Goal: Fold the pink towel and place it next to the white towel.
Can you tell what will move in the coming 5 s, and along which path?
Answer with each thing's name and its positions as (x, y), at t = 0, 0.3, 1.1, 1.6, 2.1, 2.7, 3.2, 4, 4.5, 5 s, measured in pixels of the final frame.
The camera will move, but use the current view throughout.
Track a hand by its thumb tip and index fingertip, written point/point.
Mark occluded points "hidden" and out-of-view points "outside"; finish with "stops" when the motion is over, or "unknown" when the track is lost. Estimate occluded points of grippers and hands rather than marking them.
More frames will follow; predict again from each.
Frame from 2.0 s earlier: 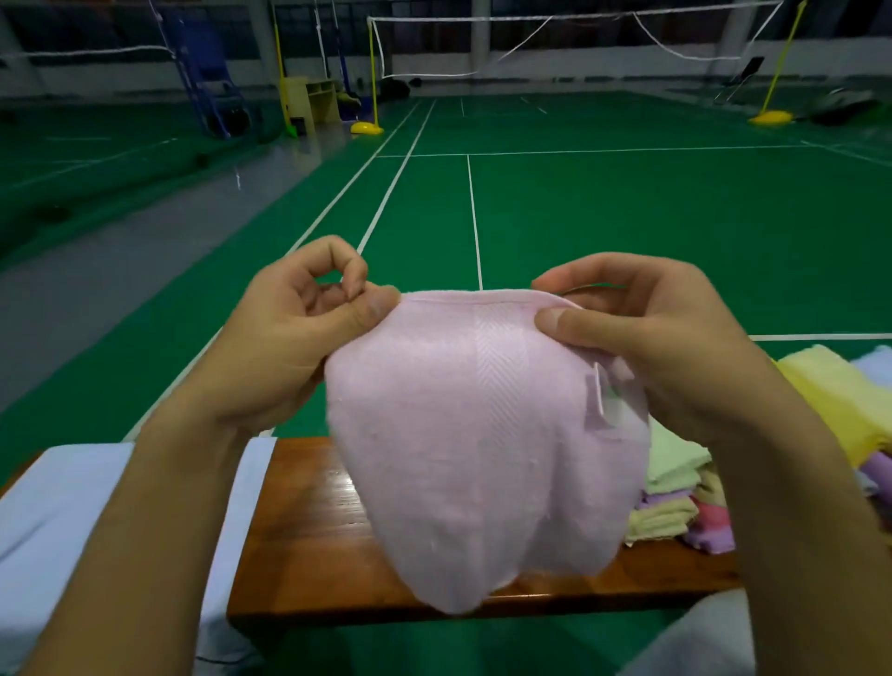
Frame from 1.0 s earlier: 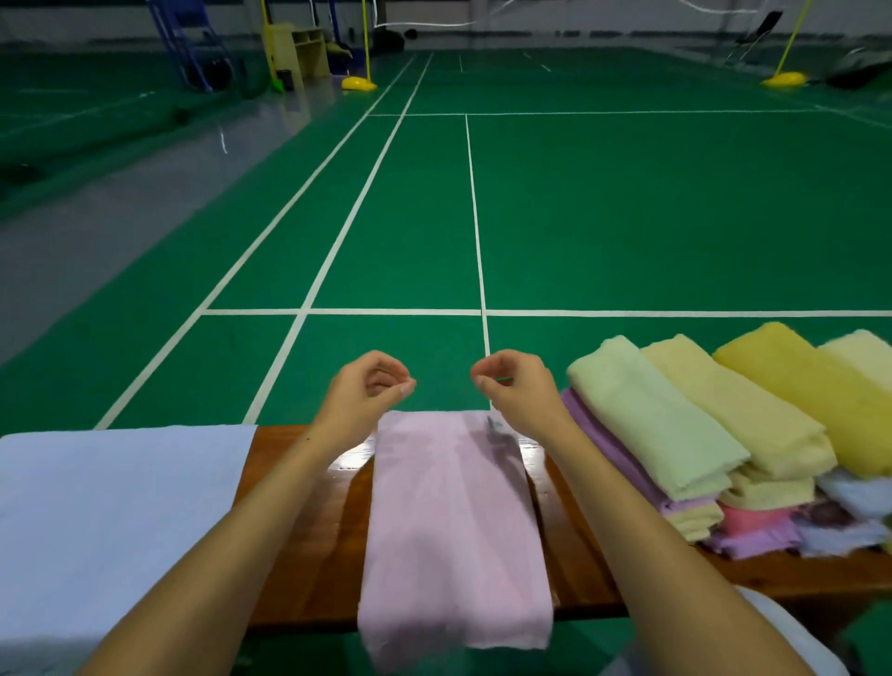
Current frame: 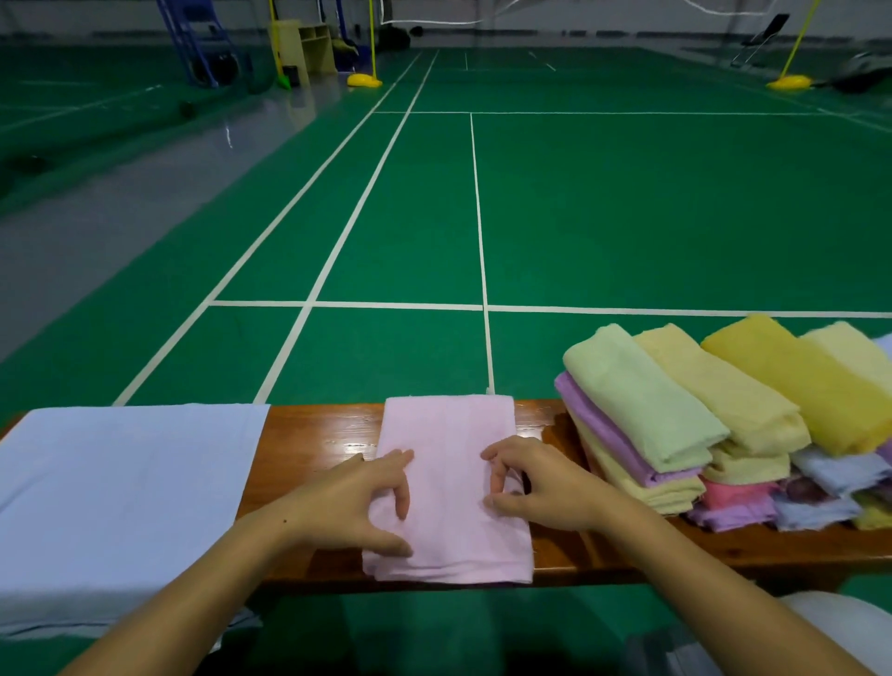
pink towel: (450, 488) (449, 483) (444, 487) (440, 479) (445, 452) (443, 456) (441, 454) (442, 450) (441, 462) (440, 468)
left hand: (414, 551)/(404, 517) (413, 547)/(410, 518) (409, 485)/(398, 494) (409, 462)/(410, 457) (407, 396)/(408, 405) (417, 420)/(414, 398) (415, 453)/(406, 402) (384, 508)/(392, 482) (383, 445)/(381, 448) (387, 435)/(370, 432)
right hand: (487, 501)/(499, 499) (484, 556)/(483, 514) (484, 491)/(486, 487) (482, 485)/(478, 455) (496, 385)/(502, 410) (470, 406)/(472, 391) (472, 455)/(482, 406) (499, 493)/(491, 467) (507, 435)/(507, 450) (496, 432)/(509, 436)

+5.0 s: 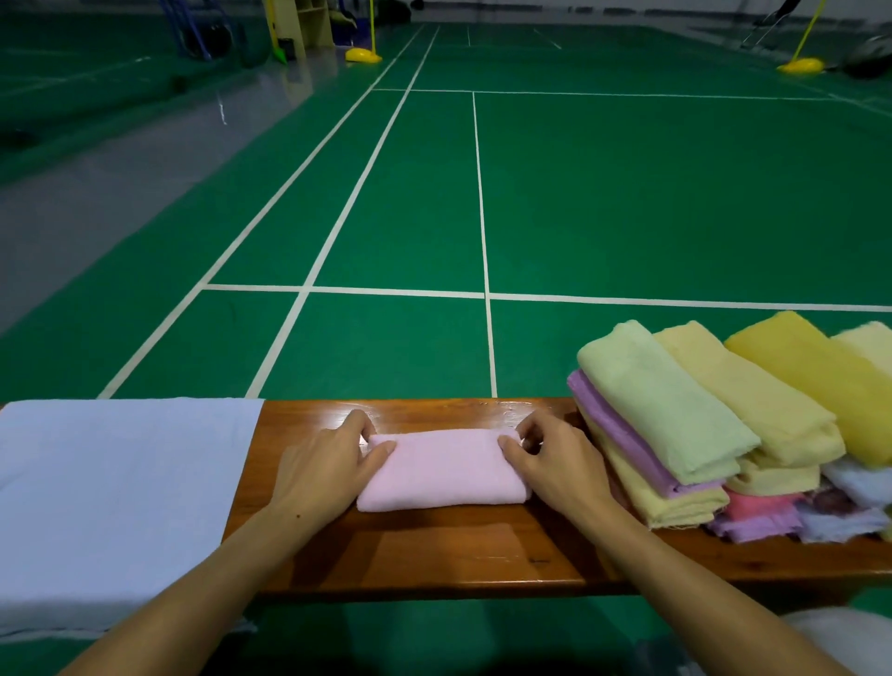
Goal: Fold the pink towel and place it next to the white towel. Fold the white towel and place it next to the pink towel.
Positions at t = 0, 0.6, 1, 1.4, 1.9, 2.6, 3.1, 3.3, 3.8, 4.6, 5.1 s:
pink towel: (443, 468) (436, 468) (440, 514) (427, 483) (530, 444) (540, 438) (572, 445) stops
white towel with colored stripes: (114, 505) (114, 505) (114, 505) (114, 505) (114, 505) (114, 505) (114, 505) (114, 505) (136, 505) (224, 495) (334, 500)
left hand: (388, 436)/(370, 431) (408, 459)/(386, 414) (419, 456)/(385, 452) (412, 408)/(384, 410) (518, 377)/(497, 367) (519, 435)/(514, 416) (264, 469)/(257, 475) (131, 511)/(123, 509) (68, 528)/(56, 543) (84, 498)/(22, 493) (97, 492)/(56, 461)
right hand: (504, 434)/(518, 438) (467, 480)/(464, 436) (436, 503)/(459, 468) (427, 515)/(446, 420) (555, 478)/(558, 428) (539, 453)/(544, 437) (329, 486)/(340, 477) (226, 500)/(240, 488) (206, 503)/(208, 530) (332, 429)/(322, 431) (448, 408)/(429, 417)

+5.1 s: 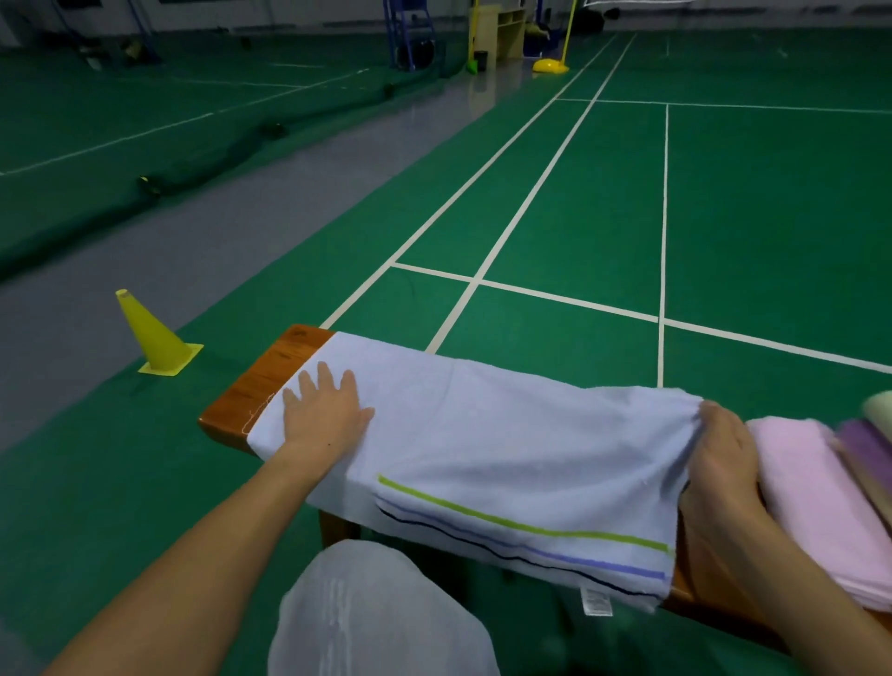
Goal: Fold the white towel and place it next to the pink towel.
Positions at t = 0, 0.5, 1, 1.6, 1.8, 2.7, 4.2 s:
white towel with colored stripes: (530, 474) (613, 497) (584, 500) (590, 500) (587, 499) (631, 452) (568, 459)
plain white towel: (328, 425) (375, 421) stops
left hand: (371, 405)/(344, 373) (528, 416)/(471, 395) (556, 417)/(526, 400) (556, 441)/(574, 405) (551, 430)/(583, 415) (567, 319)/(560, 281) (505, 313)/(477, 343)
right hand: (696, 419)/(671, 422) (803, 445)/(787, 464) (763, 511)/(796, 532) (740, 496)/(718, 450) (759, 457)/(744, 447) outside (760, 342)/(792, 392)

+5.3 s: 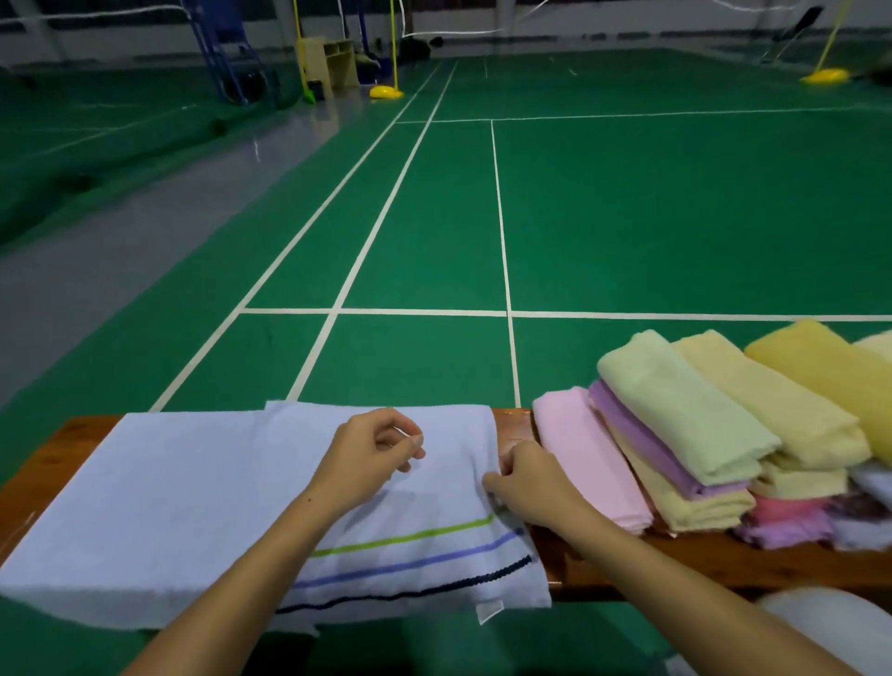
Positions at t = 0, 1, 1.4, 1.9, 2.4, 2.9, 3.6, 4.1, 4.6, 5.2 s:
white towel with colored stripes: (404, 509) (374, 517) (353, 516) (335, 515) (368, 474) (416, 451) (481, 486) (459, 497) (455, 509) (454, 497)
left hand: (414, 439)/(415, 441) (429, 462)/(424, 461) (419, 450)/(409, 440) (384, 435)/(371, 432) (387, 387)/(357, 388) (395, 327)/(377, 300) (380, 265)/(362, 260) (417, 368)/(404, 370) (406, 376)/(398, 368) (426, 516)/(427, 501)
right hand: (491, 479)/(511, 489) (482, 535)/(486, 533) (451, 455)/(442, 461) (440, 438)/(433, 429) (476, 389)/(466, 379) (503, 331)/(490, 320) (573, 287)/(584, 297) (474, 364)/(493, 376) (486, 372)/(491, 375) (474, 510)/(475, 501)

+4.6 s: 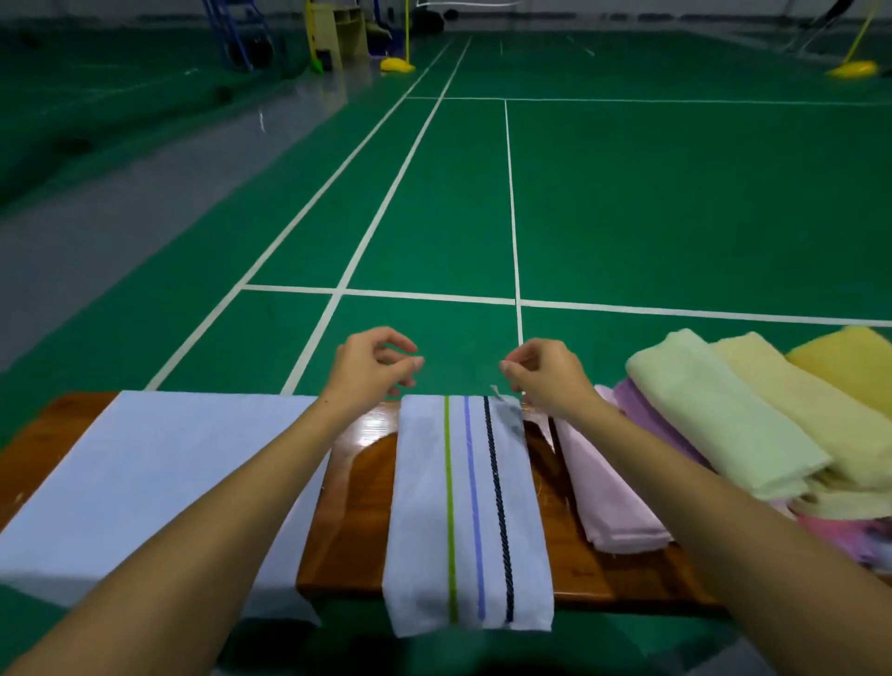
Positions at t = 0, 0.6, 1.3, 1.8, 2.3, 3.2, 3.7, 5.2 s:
white towel with colored stripes: (466, 509) (464, 496) (461, 477) (470, 471) (471, 478) (463, 473) (465, 474) (461, 452)
left hand: (418, 365)/(410, 357) (437, 518)/(438, 501) (432, 549)/(435, 527) (424, 498)/(423, 495) (438, 457)/(434, 463) (423, 413)/(410, 413) (430, 434)/(426, 424) (410, 493)/(417, 473)
right hand: (504, 364)/(509, 368) (490, 514)/(491, 504) (503, 540)/(510, 513) (517, 504)/(527, 499) (510, 468)/(504, 446) (517, 413)/(516, 425) (513, 434)/(509, 412) (518, 478)/(510, 457)

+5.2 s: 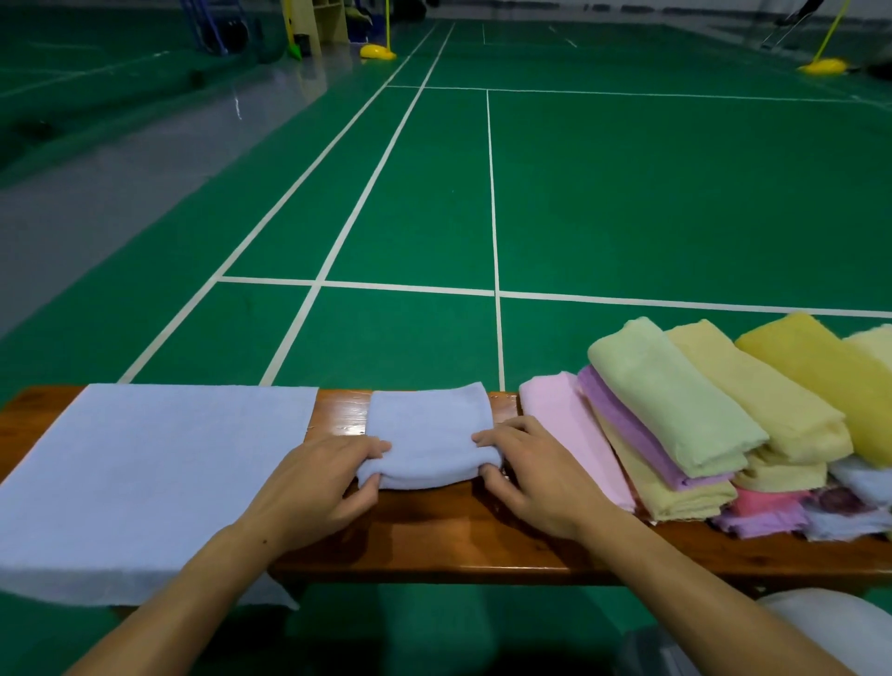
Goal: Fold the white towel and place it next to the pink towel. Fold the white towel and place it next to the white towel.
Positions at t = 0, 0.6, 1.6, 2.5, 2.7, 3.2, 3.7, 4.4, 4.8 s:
white towel with colored stripes: (429, 438) (429, 467) (426, 470) (527, 421) (560, 429) (560, 438) (588, 419) stops
plain white towel: (146, 485) (146, 485) (146, 485) (146, 485) (146, 485) (146, 485) (146, 485) (99, 514) (120, 505)
left hand: (380, 477)/(388, 458) (381, 441)/(369, 460) (399, 433)/(376, 436) (505, 377)/(491, 357) (565, 379)/(546, 353) (562, 408)/(554, 379) (368, 421)/(368, 425) (36, 467)/(30, 463) (89, 420)/(87, 407)
right hand: (484, 460)/(477, 441) (479, 428)/(489, 429) (449, 459)/(465, 445) (550, 435)/(565, 402) (600, 449)/(610, 420) (584, 441)/(611, 448) (449, 420)/(462, 406) (260, 452)/(292, 427) (267, 415)/(279, 391)

